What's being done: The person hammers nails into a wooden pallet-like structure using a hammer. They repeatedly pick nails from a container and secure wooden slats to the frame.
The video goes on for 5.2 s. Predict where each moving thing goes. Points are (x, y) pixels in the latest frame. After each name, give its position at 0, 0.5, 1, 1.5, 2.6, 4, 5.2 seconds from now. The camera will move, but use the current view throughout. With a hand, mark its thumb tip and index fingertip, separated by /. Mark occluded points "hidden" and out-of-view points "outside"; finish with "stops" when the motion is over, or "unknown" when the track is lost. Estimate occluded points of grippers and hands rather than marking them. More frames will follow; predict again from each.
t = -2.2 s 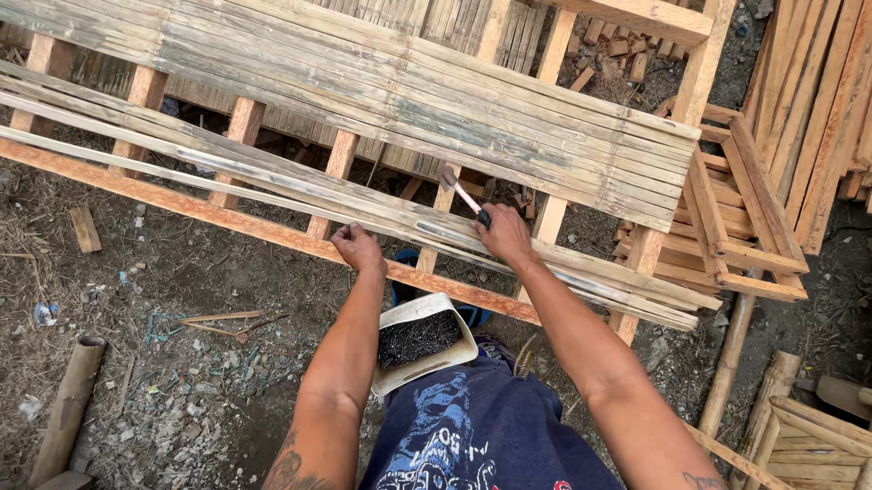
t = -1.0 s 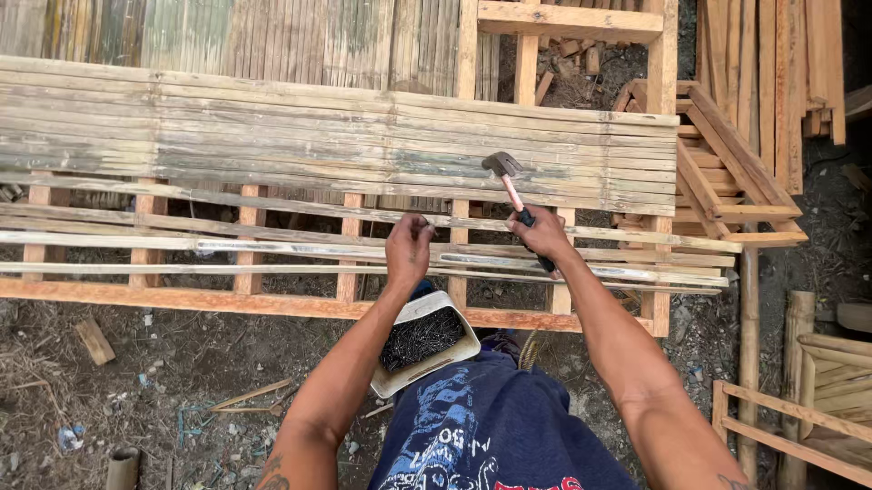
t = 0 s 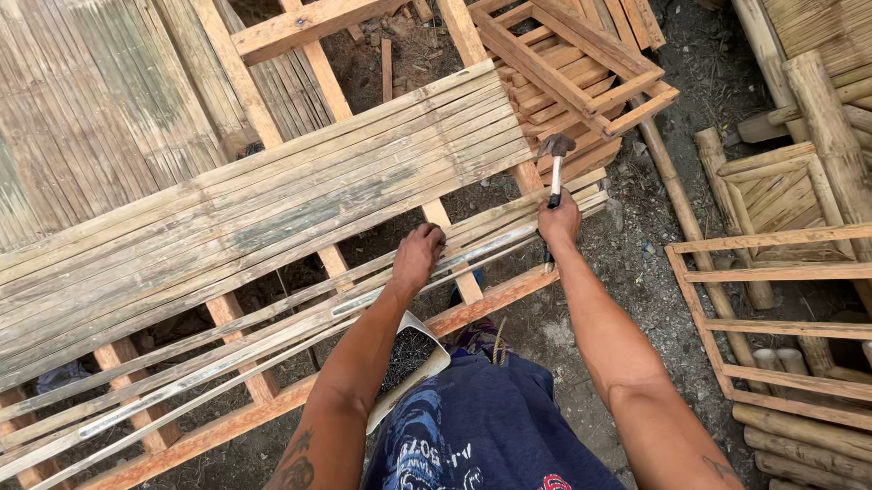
claw hammer: (556, 174) (559, 137) (552, 139) (583, 147) (610, 213) (530, 191) (483, 202)
long bamboo slat: (307, 294) (337, 241) (346, 258) (358, 248) (347, 253) (285, 294) (308, 271)
left hand: (439, 244)/(439, 238) (437, 224)/(433, 215) (513, 178)/(515, 172) (542, 164)/(536, 161) (518, 179)/(521, 153) (498, 317)/(499, 302) (451, 203)/(446, 200)
right hand: (543, 202)/(550, 195) (544, 162)/(550, 163) (542, 166)/(546, 169) (571, 176)/(582, 165) (605, 206)/(597, 198) (544, 211)/(547, 217) (506, 225)/(514, 235)

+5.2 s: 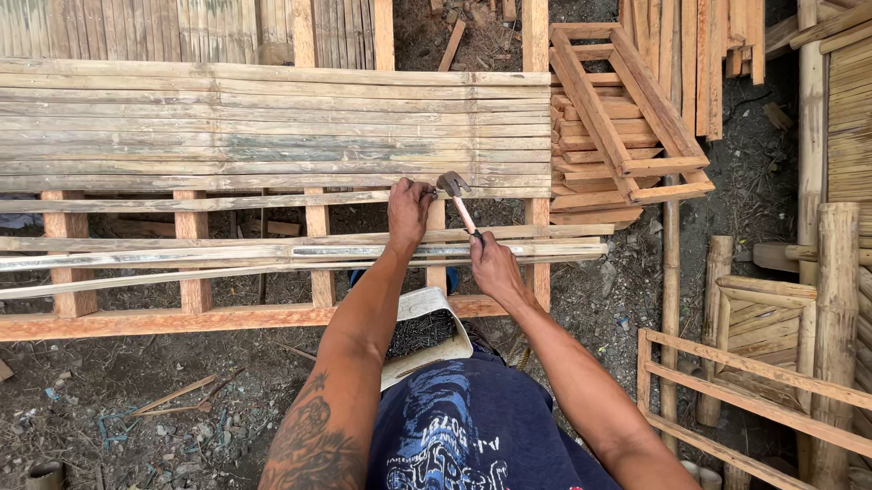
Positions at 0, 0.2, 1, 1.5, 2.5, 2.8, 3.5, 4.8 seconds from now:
claw hammer: (462, 210) (471, 209) (494, 230) (467, 213) (410, 210) (397, 202) (372, 201) (379, 188)
long bamboo slat: (259, 201) (259, 202) (268, 203) (259, 207) (169, 202) (169, 202) (188, 194) (202, 189)
left hand: (433, 197)/(429, 191) (391, 190)/(377, 207) (380, 184)/(375, 207) (378, 192)/(369, 216) (392, 338)/(397, 325) (366, 281)/(365, 266) (349, 191)/(345, 183) (297, 169)/(319, 189)
right hand: (474, 242)/(478, 255) (482, 240)/(486, 248) (487, 248)/(480, 228) (481, 244)/(484, 256) (427, 233)/(439, 235) (410, 229)/(425, 226) (393, 232)/(400, 231) (407, 226)/(416, 233)

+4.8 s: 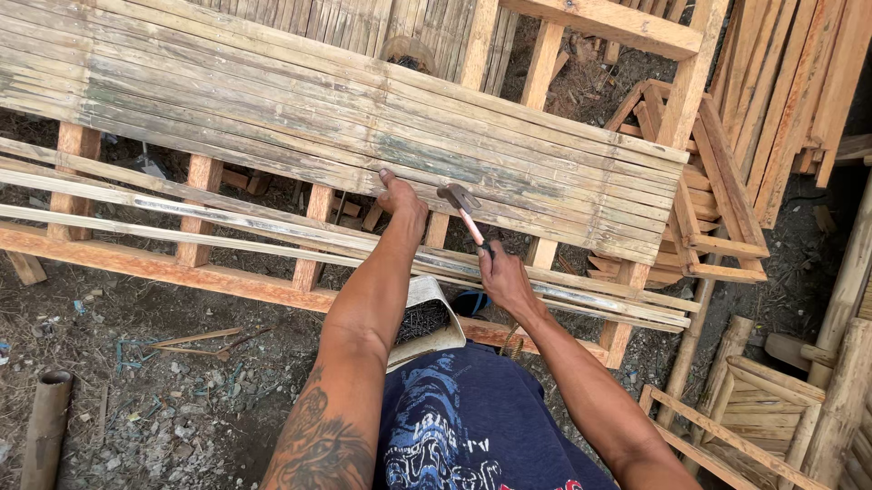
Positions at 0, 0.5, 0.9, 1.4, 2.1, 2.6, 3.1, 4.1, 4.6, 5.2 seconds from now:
claw hammer: (467, 219) (484, 209) (482, 219) (476, 226) (443, 221) (367, 202) (381, 182) (402, 257) (358, 209) (403, 165)
long bamboo slat: (279, 169) (280, 172) (275, 163) (275, 163) (275, 163) (241, 154) (245, 153) (247, 155) (249, 158) (240, 156)
left hand: (381, 174)/(391, 195) (383, 173)/(391, 198) (414, 203)/(417, 208) (438, 334)/(438, 325) (399, 312)/(405, 297) (329, 170)/(329, 160) (336, 177)/(335, 168) (324, 176)/(332, 157) (321, 176)/(329, 154) (318, 176)/(332, 148)
right hand: (488, 264)/(491, 271) (492, 257)/(490, 256) (493, 249)/(503, 253) (489, 255)/(500, 257) (448, 253)/(461, 258) (378, 234)/(389, 239) (388, 222)/(392, 231) (371, 229)/(381, 230) (377, 234)/(388, 237) (367, 225)/(371, 217)

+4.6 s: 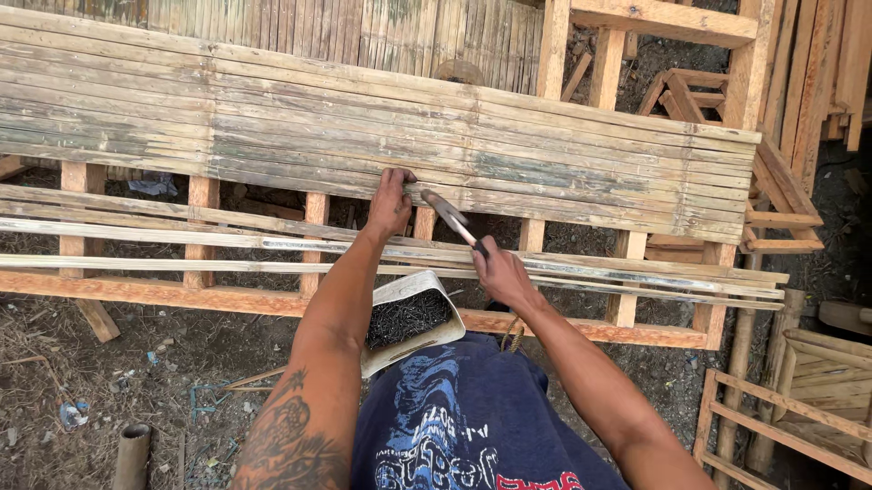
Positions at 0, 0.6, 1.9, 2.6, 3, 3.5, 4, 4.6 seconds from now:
claw hammer: (456, 225) (528, 179) (461, 221) (402, 215) (346, 190) (332, 189) (327, 182) (332, 148)
left hand: (403, 198)/(410, 177) (400, 199)/(412, 171) (435, 341)/(437, 330) (327, 223)/(322, 213) (313, 179)/(310, 169) (316, 181)/(312, 173) (289, 198)/(283, 167) (287, 202)/(285, 171)
right hand: (480, 246)/(486, 247) (501, 238)/(494, 230) (473, 247)/(486, 254) (420, 244)/(433, 249) (361, 231)/(368, 231) (340, 219)/(353, 221) (338, 208)/(344, 211) (345, 201)/(353, 204)

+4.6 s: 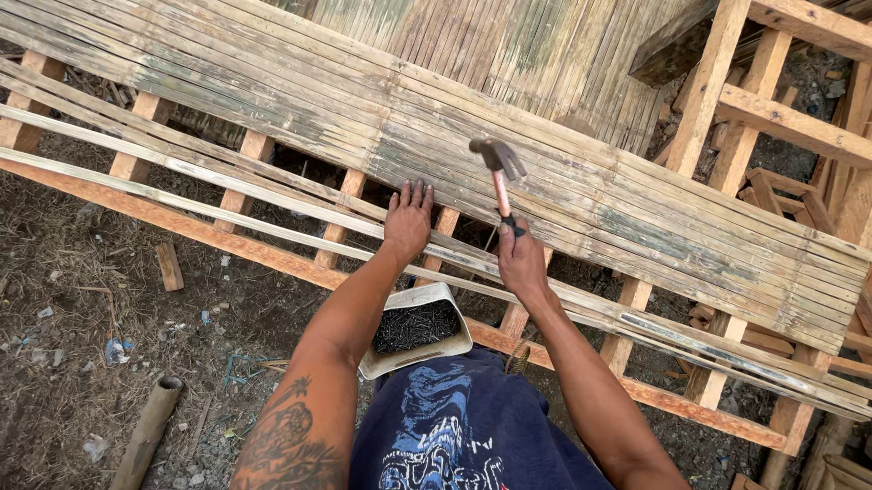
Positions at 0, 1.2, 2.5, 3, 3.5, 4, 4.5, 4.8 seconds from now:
claw hammer: (500, 184) (476, 235) (418, 187) (416, 131) (395, 179) (379, 181) (385, 145) (366, 177)
long bamboo slat: (450, 204) (439, 199) (439, 199) (439, 199) (424, 196) (421, 197) (416, 193) (406, 189)
left hand: (422, 218)/(426, 189) (445, 360)/(447, 352) (349, 311)/(367, 304) (353, 151)/(354, 144) (364, 162)/(361, 156) (365, 169)/(365, 160) (349, 170)/(354, 159) (337, 189)/(342, 160)
right hand: (501, 234)/(501, 237) (489, 262)/(497, 264) (424, 215)/(428, 231) (414, 176)/(412, 188) (408, 205)/(418, 218) (396, 213)/(403, 217) (398, 192)/(410, 197) (380, 196)/(389, 201)

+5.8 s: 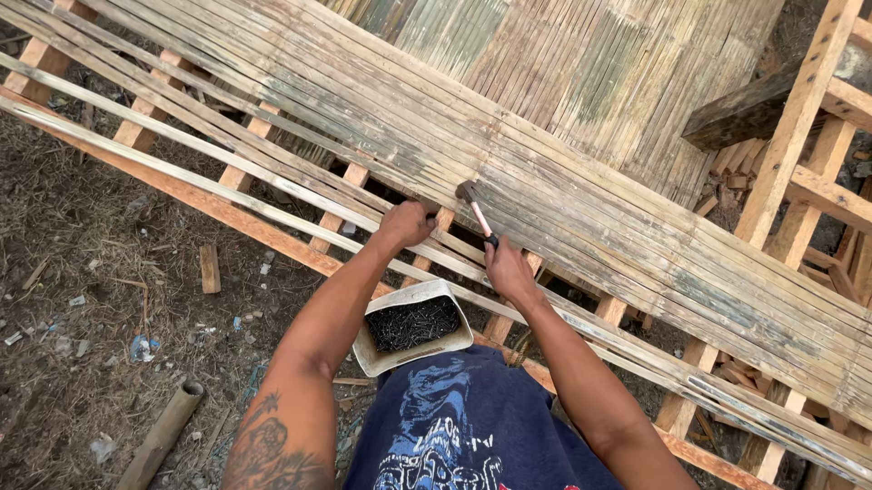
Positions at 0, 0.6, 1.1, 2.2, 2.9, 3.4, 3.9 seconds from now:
claw hammer: (478, 214) (478, 222) (467, 215) (395, 147) (424, 173) (398, 146) (397, 128)
long bamboo slat: (466, 222) (466, 222) (466, 222) (413, 179) (421, 193) (413, 187) (410, 189)
left hand: (434, 227)/(433, 214) (430, 325)/(433, 318) (425, 276)/(428, 269) (368, 155)/(363, 148) (334, 124)/(345, 143) stops
right hand: (490, 248)/(497, 253) (486, 251)/(494, 253) (475, 245)/(485, 250) (412, 181)/(420, 186) (439, 200)/(447, 211) (424, 189)/(432, 197) (411, 167)/(416, 167)

